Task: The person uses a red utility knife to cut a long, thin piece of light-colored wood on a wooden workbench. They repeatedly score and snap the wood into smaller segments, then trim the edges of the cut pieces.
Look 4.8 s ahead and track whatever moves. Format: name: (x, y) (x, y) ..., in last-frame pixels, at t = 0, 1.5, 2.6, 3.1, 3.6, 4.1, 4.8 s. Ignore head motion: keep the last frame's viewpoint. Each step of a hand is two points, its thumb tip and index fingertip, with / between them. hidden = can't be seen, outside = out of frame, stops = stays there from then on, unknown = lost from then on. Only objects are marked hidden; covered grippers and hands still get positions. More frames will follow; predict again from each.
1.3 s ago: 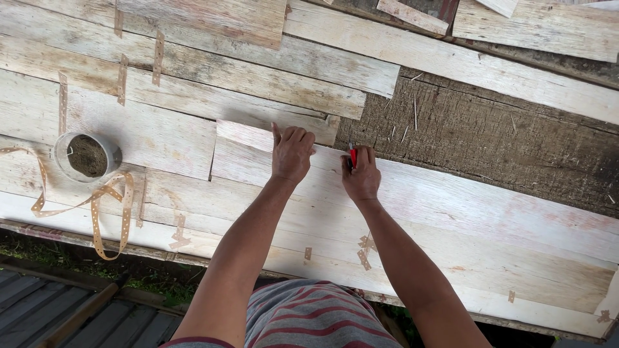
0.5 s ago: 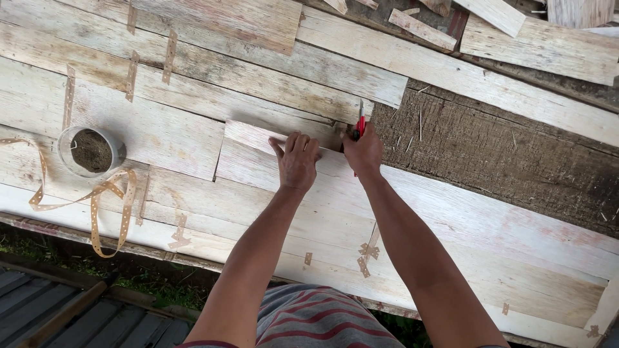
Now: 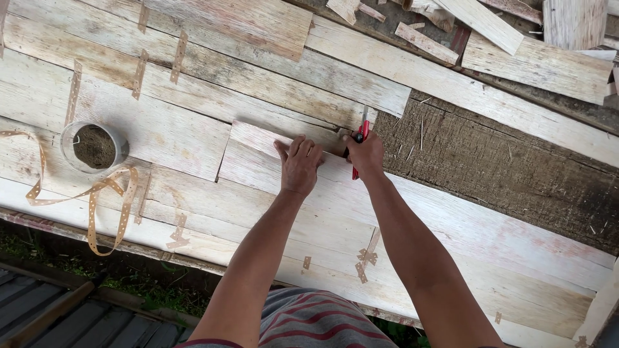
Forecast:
red utility knife: (362, 138) (366, 139) (374, 132) (372, 143) (362, 138) (360, 136) (352, 145)
left hand: (321, 160)/(317, 155) (307, 167)/(309, 146) (267, 149)/(235, 130) (265, 149)/(261, 117) (277, 148)/(297, 118) (302, 143)/(296, 116) (303, 141)/(297, 116)
right hand: (345, 138)/(353, 138) (349, 132)/(355, 131) (354, 126)/(363, 124) (354, 143)/(363, 139) (347, 144)/(352, 136) (345, 144)/(350, 138) (345, 152)/(351, 134)

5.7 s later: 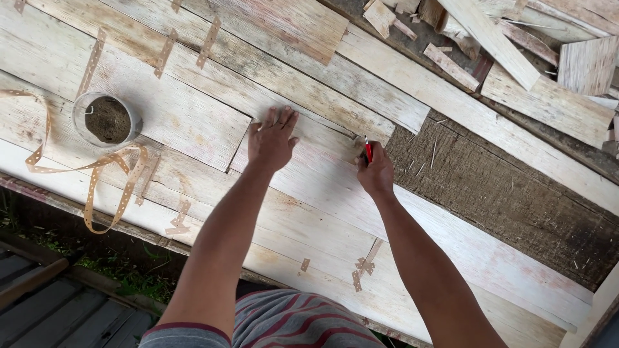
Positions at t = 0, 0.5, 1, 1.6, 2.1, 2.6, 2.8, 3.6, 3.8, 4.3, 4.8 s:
red utility knife: (368, 154) (362, 153) (359, 152) (333, 140) (278, 127) (277, 126) (278, 126) (289, 126) (293, 128) (303, 132) (313, 139)
left hand: (297, 139)/(296, 114) (276, 141)/(270, 112) (270, 136)/(272, 112) (258, 141)/(247, 103) (261, 144)/(250, 103) stops
right hand: (356, 159)/(366, 146) (356, 160)/(362, 133) (355, 159)/(353, 133) (323, 151)/(327, 127) (272, 129)/(279, 127) (270, 128)/(277, 126) (273, 127)/(280, 126) (290, 131)/(294, 127) (296, 134)/(296, 124) (302, 139)/(306, 125) (313, 144)/(315, 133)

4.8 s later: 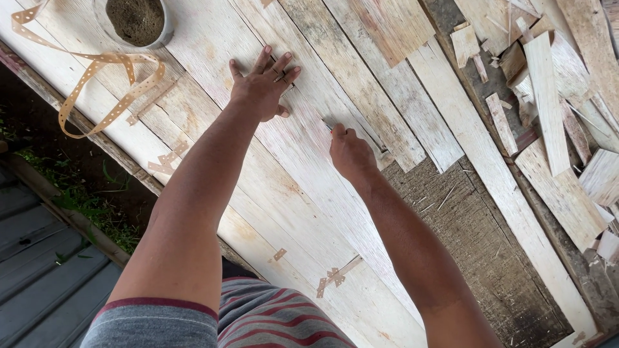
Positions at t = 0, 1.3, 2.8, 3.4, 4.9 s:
red utility knife: (337, 134) (356, 157) (369, 167) (377, 178) (382, 188)
left hand: (285, 115)/(297, 69) (286, 113)/(297, 67) (343, 163)/(351, 135) stops
right hand: (335, 140)/(342, 130) (353, 165)/(359, 156) (363, 176)/(370, 166) (373, 186)/(378, 180) (381, 196)/(383, 194)

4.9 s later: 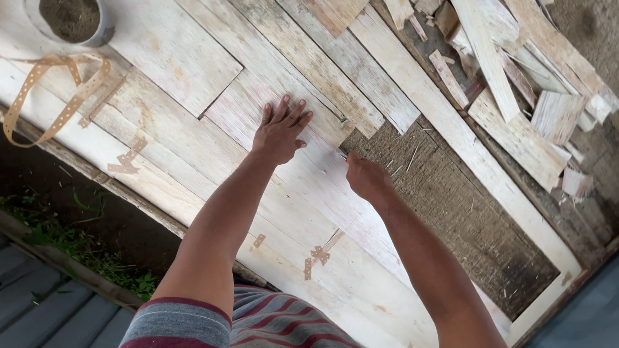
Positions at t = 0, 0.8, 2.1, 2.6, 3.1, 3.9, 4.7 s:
red utility knife: (351, 160) (351, 174) (303, 134) (277, 100) (291, 112) (333, 154) (355, 176)
left hand: (305, 142)/(310, 113) (301, 144)/(310, 115) (250, 99)/(258, 48) (250, 103)/(255, 47) (252, 102)/(256, 47) (250, 100)/(254, 44) (247, 96)/(255, 46)
right hand: (351, 168)/(353, 166) (348, 177)/(350, 174) (284, 119)/(288, 124) (261, 91)/(266, 93) (277, 103)/(279, 104) (318, 146)/(321, 139) (342, 165)/(342, 164)

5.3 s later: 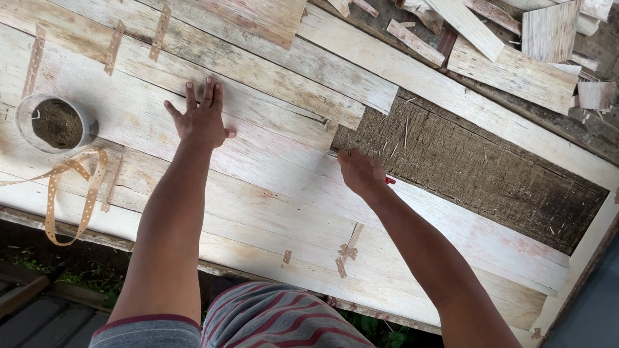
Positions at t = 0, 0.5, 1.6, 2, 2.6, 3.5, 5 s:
red utility knife: (362, 168) (362, 168) (358, 179) (358, 177) (359, 175) (334, 152) (326, 157)
left hand: (232, 132)/(218, 85) (232, 132)/(218, 85) (230, 133)/(225, 87) (235, 134)/(262, 121) (235, 137)/(266, 127) (233, 138)/(263, 129) (233, 136)/(206, 99)
right hand: (347, 164)/(345, 160) (346, 163)/(346, 160) (342, 172)/(343, 166) (340, 173)/(343, 168) (344, 166)/(341, 164) (324, 156)/(333, 152) (319, 157)/(320, 151)

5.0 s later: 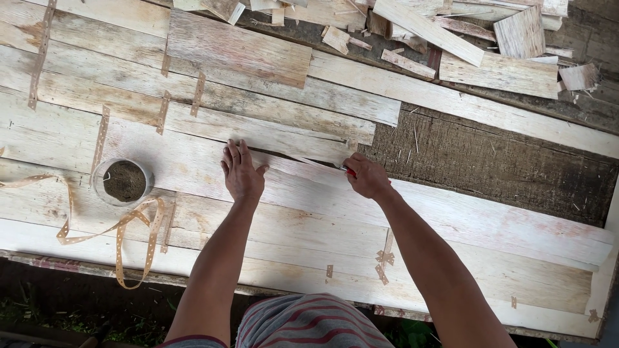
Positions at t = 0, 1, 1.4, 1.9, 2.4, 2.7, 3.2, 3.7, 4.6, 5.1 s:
red utility knife: (352, 172) (363, 179) (390, 179) (384, 167) (361, 165) (364, 165) (365, 168) (360, 165) stops
thin pale wood sliver: (302, 159) (306, 168) (394, 113) (396, 86) stops
left hand: (266, 169)/(240, 141) (265, 169)/(246, 147) (308, 172)/(302, 136) (329, 170)/(323, 138) (329, 168)/(323, 140) (329, 165)/(324, 140) (329, 166)/(326, 141) (308, 162)/(303, 138) (282, 171)/(271, 148) (279, 171)/(272, 148)
right hand: (346, 173)/(345, 168) (352, 182)/(352, 175) (380, 161)/(385, 159) (375, 147)/(376, 149) (349, 167)/(353, 163) (351, 167)/(354, 162) (352, 169)/(357, 166) (348, 164)/(355, 164) stops

